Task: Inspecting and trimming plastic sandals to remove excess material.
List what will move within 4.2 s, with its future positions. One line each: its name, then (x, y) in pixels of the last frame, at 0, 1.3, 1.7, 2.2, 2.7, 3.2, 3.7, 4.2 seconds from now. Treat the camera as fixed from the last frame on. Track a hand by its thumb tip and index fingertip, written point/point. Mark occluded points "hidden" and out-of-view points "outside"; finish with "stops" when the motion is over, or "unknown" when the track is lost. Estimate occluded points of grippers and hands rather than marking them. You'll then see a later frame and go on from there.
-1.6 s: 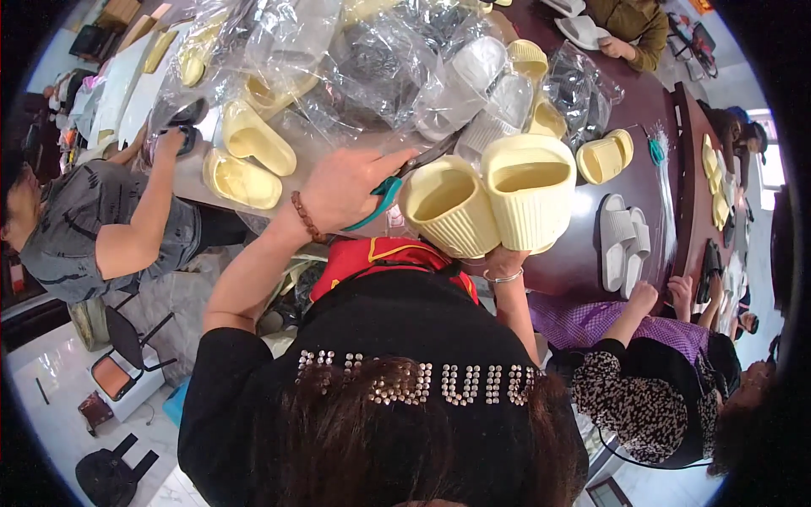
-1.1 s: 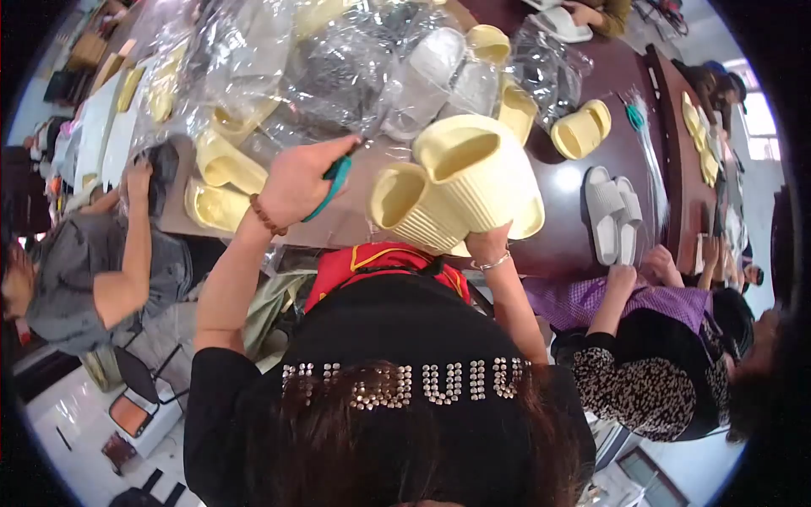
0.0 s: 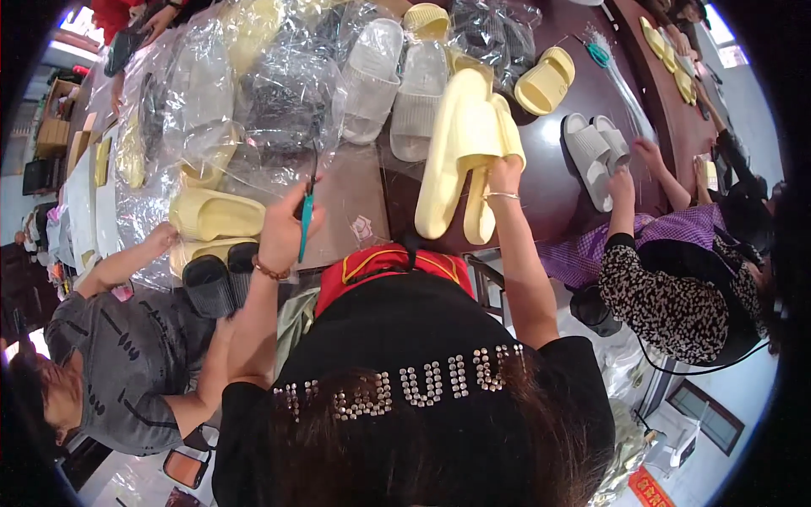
teal-handled scissors: (308, 203) (418, 207) (406, 212) (397, 197) (355, 217) (314, 232) (242, 203) (157, 244)
pair of yellow sandals: (469, 152) (468, 159) (464, 153) (491, 158) (609, 113) stops
left hand: (319, 212)/(317, 178) (406, 214)/(417, 182) (393, 212)/(414, 195) (397, 209)/(414, 183) (367, 226)/(367, 198) (323, 234)/(307, 210) (252, 188)/(225, 191) (164, 235)/(152, 235)
right hand: (486, 158)/(483, 152) (482, 164)/(482, 163) (478, 174)/(482, 171) (504, 169)/(506, 161) (597, 98)/(601, 92) (353, 120)/(351, 94) (295, 159)/(294, 139) (339, 176)/(335, 163)

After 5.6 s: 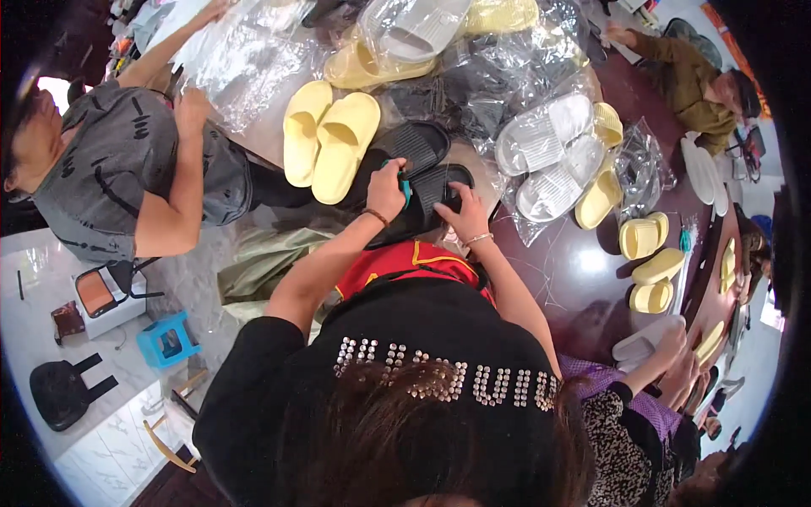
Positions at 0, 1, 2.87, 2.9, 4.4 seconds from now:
teal-handled scissors: (404, 186) (474, 169) (454, 185) (455, 185) (500, 166)
pair of black sandals: (416, 180) (508, 156) (524, 175) (522, 175) (539, 174)
left hand: (406, 181)/(401, 162) (489, 173)/(479, 143) (466, 212)/(468, 197) (467, 210)/(468, 194) (484, 173)/(520, 161)
right hand: (448, 200)/(452, 188) (524, 192)/(553, 179) (520, 176)/(535, 163) (518, 178)/(533, 165) (499, 185)/(516, 162)

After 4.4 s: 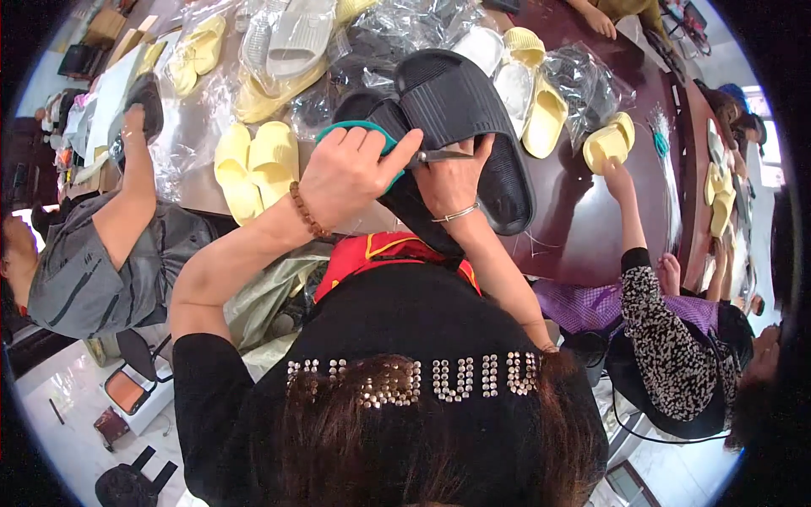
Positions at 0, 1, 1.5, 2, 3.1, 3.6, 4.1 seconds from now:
teal-handled scissors: (393, 146) (322, 174) (308, 184) (315, 176) (486, 221) (462, 157) (340, 198)
pair of black sandals: (444, 133) (444, 160) (454, 172) (452, 169) (518, 165) (539, 167) (626, 203)
left hand: (380, 160)/(412, 131) (320, 184)/(335, 138) (303, 189)/(337, 159) (319, 190)/(341, 161) (507, 221)/(517, 213) (476, 143)/(477, 136) (345, 186)/(342, 177)
right hand: (418, 159)/(425, 128) (464, 185)/(472, 158) (476, 199)/(479, 172) (474, 201)/(476, 176) (486, 203)/(491, 205) (517, 188)/(525, 195) (652, 181)/(661, 187)

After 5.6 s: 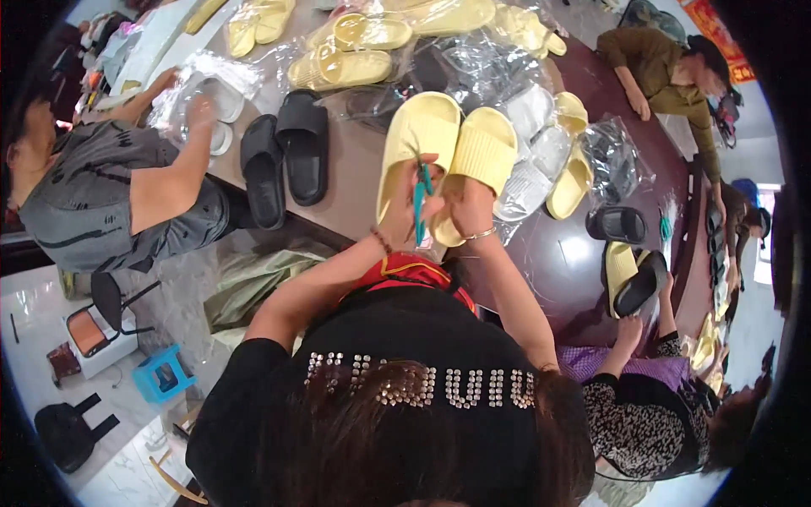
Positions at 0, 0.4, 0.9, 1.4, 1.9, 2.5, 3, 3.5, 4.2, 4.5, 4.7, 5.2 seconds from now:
teal-handled scissors: (419, 194) (431, 186) (446, 199) (445, 230) (456, 245) (454, 200) (436, 200) (426, 207) (458, 191) (449, 186) (437, 190) (411, 181)
pair of yellow sandals: (446, 162) (467, 169) (497, 171) (497, 200) (504, 198) (506, 202) (485, 213) (489, 215) (496, 222) (484, 216) (480, 217) (527, 192)
left hand: (442, 199)/(429, 157) (449, 192)/(447, 162) (461, 197)/(469, 184) (458, 244)/(463, 225) (471, 247)/(478, 237) (476, 190)/(478, 186) (451, 195)/(451, 183) (442, 205)/(442, 191) (467, 197)/(467, 173) (455, 203)/(461, 177) (439, 207)/(448, 179) (432, 184)/(427, 157)
right hand: (445, 192)/(456, 178) (447, 190)/(468, 180) (479, 193)/(497, 173) (492, 220)/(507, 205) (494, 222)/(513, 207) (492, 231)/(509, 215) (481, 232)/(497, 224) (489, 263)/(493, 255) (485, 321)/(485, 318) (511, 243)/(526, 232) (503, 230)/(515, 220) (537, 217)/(551, 211)

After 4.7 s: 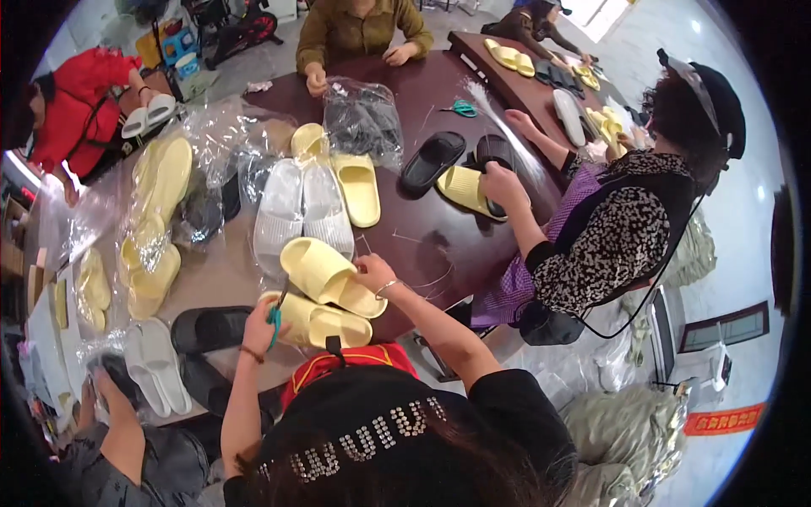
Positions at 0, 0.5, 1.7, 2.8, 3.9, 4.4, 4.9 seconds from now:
teal-handled scissors: (275, 316) (246, 341) (289, 321) (207, 389) (250, 322) (251, 331) (268, 335)
pair of yellow sandals: (323, 294) (319, 251) (379, 224) (431, 162) stops
pair of black sandals: (117, 378) (117, 378) (117, 378) (222, 353) (290, 279) (269, 279) (277, 284)
left hand: (288, 325)/(274, 300) (256, 330)/(239, 313) (303, 310)/(291, 294) (218, 375)/(195, 375) (260, 323)/(239, 315) (262, 329)/(236, 318) (283, 327)/(259, 311)
right hand: (352, 278)/(354, 258) (350, 252)/(357, 233) (395, 233)/(392, 223) (263, 345)/(270, 312) (327, 293)/(334, 272) (288, 305)/(288, 271) (335, 268)/(337, 249)

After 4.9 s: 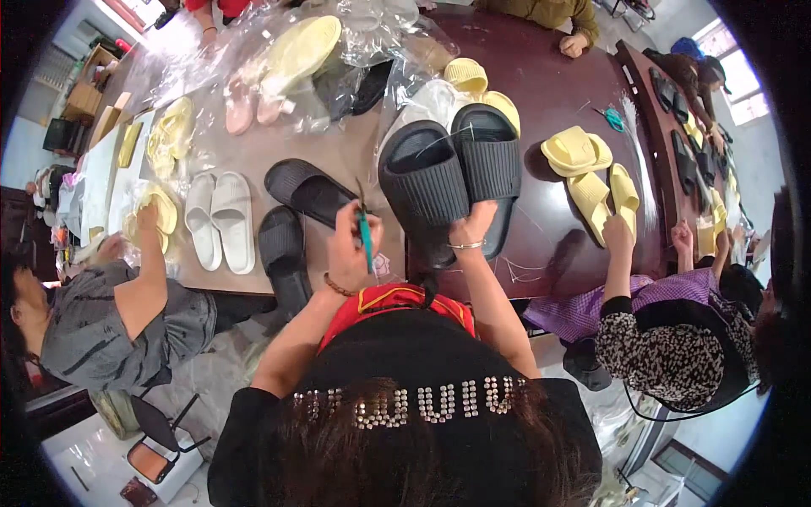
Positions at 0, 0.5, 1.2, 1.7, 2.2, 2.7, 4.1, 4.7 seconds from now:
teal-handled scissors: (365, 231) (397, 216) (357, 188) (361, 192) (367, 204) (394, 240) (380, 206) (374, 245)
pair of black sandals: (452, 177) (455, 197) (455, 202) (439, 212) (461, 213) (470, 196) (467, 199) (446, 213)
left hand: (384, 231)/(368, 202) (406, 224)/(410, 190) (355, 190)/(366, 152) (357, 189)/(382, 167) (370, 209)/(384, 178) (401, 249)/(399, 223) (386, 211)/(383, 187) (382, 253)/(374, 230)
right hand: (457, 201)/(468, 186) (454, 223)/(462, 197) (447, 234)/(449, 231) (435, 247)/(434, 242) (466, 221)/(465, 215) (487, 194)/(494, 188) (467, 216)/(482, 196) (455, 225)/(461, 215)

